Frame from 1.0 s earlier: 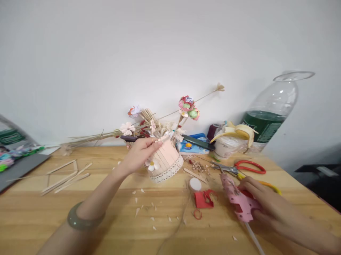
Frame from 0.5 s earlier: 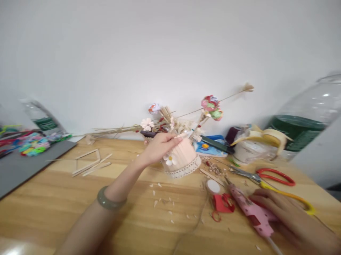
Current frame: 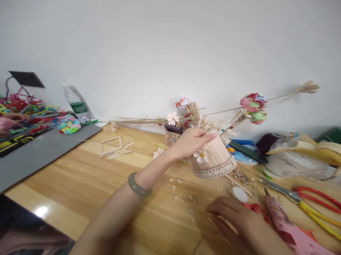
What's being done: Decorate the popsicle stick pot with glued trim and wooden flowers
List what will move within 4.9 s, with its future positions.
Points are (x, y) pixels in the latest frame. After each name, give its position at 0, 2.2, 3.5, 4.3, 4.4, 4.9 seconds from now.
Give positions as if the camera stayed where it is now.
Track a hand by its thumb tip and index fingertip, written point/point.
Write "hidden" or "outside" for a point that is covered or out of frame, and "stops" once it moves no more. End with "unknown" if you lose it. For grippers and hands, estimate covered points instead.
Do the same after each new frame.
popsicle stick pot with lace trim: (212, 156) (218, 140) (228, 154) (232, 162) (233, 162) (237, 165)
small wooden petal: hidden hidden hidden (236, 150) (239, 151) (243, 155)
left hand: (217, 133)/(209, 146) (211, 110)/(204, 127) (230, 131)/(209, 143) (241, 136)/(216, 149) (241, 135)/(215, 147) (247, 138)/(218, 150)
right hand: (206, 208)/(202, 216) (199, 166)/(194, 165) unknown

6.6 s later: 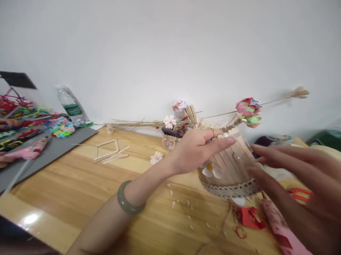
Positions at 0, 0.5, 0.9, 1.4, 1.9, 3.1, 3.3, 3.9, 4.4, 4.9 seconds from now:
popsicle stick pot with lace trim: (229, 166) (219, 154) (222, 153) (223, 159) (238, 177) (243, 178) (246, 179) (248, 183) (250, 182) (256, 172)
small wooden petal: (235, 157) (221, 144) (220, 144) (221, 150) (239, 167) (245, 168) (247, 169) (249, 173) (251, 174) (245, 166)
small wooden petal: hidden hidden hidden hidden (246, 163) (251, 167) (255, 168) (258, 173) (259, 173) (248, 163)
left hand: (237, 138)/(213, 153) (220, 126)/(206, 141) (221, 127)/(206, 141) (224, 138)/(215, 144) (238, 165)/(228, 159) (249, 167)/(241, 159) (252, 169)/(243, 161) (256, 178)/(245, 162) (259, 181)/(241, 163) (252, 167)/(241, 152)
right hand: (260, 174)/(249, 159) (194, 179)/(190, 183) (190, 182)/(190, 176) (229, 225)/(232, 243) (251, 165)/(239, 167) (266, 177)/(258, 170) (268, 176)/(261, 172) (271, 182)/(268, 177) (270, 182)/(267, 178) (244, 192)/(279, 148)

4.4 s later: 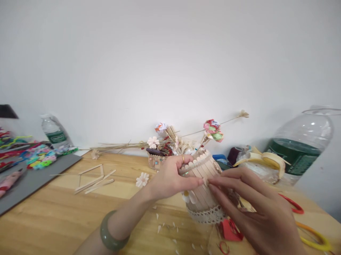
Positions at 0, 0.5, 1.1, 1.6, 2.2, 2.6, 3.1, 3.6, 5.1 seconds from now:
popsicle stick pot with lace trim: (205, 189) (209, 180) (206, 179) (206, 179) (202, 175) (191, 178) (179, 182) (183, 181) (195, 176)
small wooden petal: (205, 182) (202, 176) (199, 178) (196, 179) (195, 172) (185, 177) (177, 183) hidden hidden
small wooden petal: (207, 181) (204, 173) (200, 175) (197, 176) (196, 170) (186, 175) (178, 181) hidden hidden
left hand: (208, 187)/(200, 174) (201, 177)/(199, 165) (202, 181)/(203, 178) unknown
right hand: (215, 186)/(210, 184) (207, 200)/(222, 159) (203, 197)/(215, 160) (203, 198)/(213, 161) (214, 193)/(214, 173) (203, 211)/(200, 208) (176, 251)/outside (191, 187)/(190, 186) (203, 173)/(199, 170)

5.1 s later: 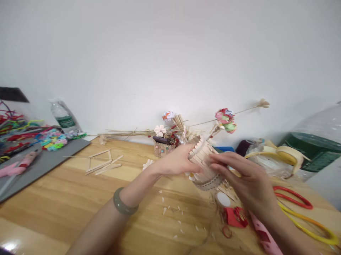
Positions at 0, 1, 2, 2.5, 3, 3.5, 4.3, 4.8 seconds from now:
popsicle stick pot with lace trim: (205, 166) (209, 165) (209, 167) (206, 172) (206, 169) (208, 171) (209, 175) (210, 173)
left hand: (201, 171)/(206, 159) (204, 173)/(210, 160) (200, 171)/(205, 160) (208, 167)/(208, 165) (205, 166)/(208, 165) (204, 161)/(200, 161) (205, 183)/(206, 169) (212, 176)/(212, 167)
right hand: (215, 163)/(210, 160) (214, 168)/(211, 166) (223, 165)/(218, 159) (214, 173)/(210, 170) (215, 169)/(207, 168) (228, 165)/(220, 165) (218, 182)/(222, 176) (226, 177)/(227, 183)

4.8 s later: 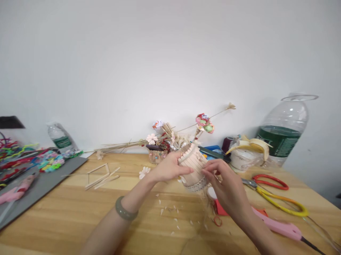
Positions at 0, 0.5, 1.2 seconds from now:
right hand: (204, 169)/(206, 174) (199, 169)/(199, 166) (200, 168)/(203, 171)

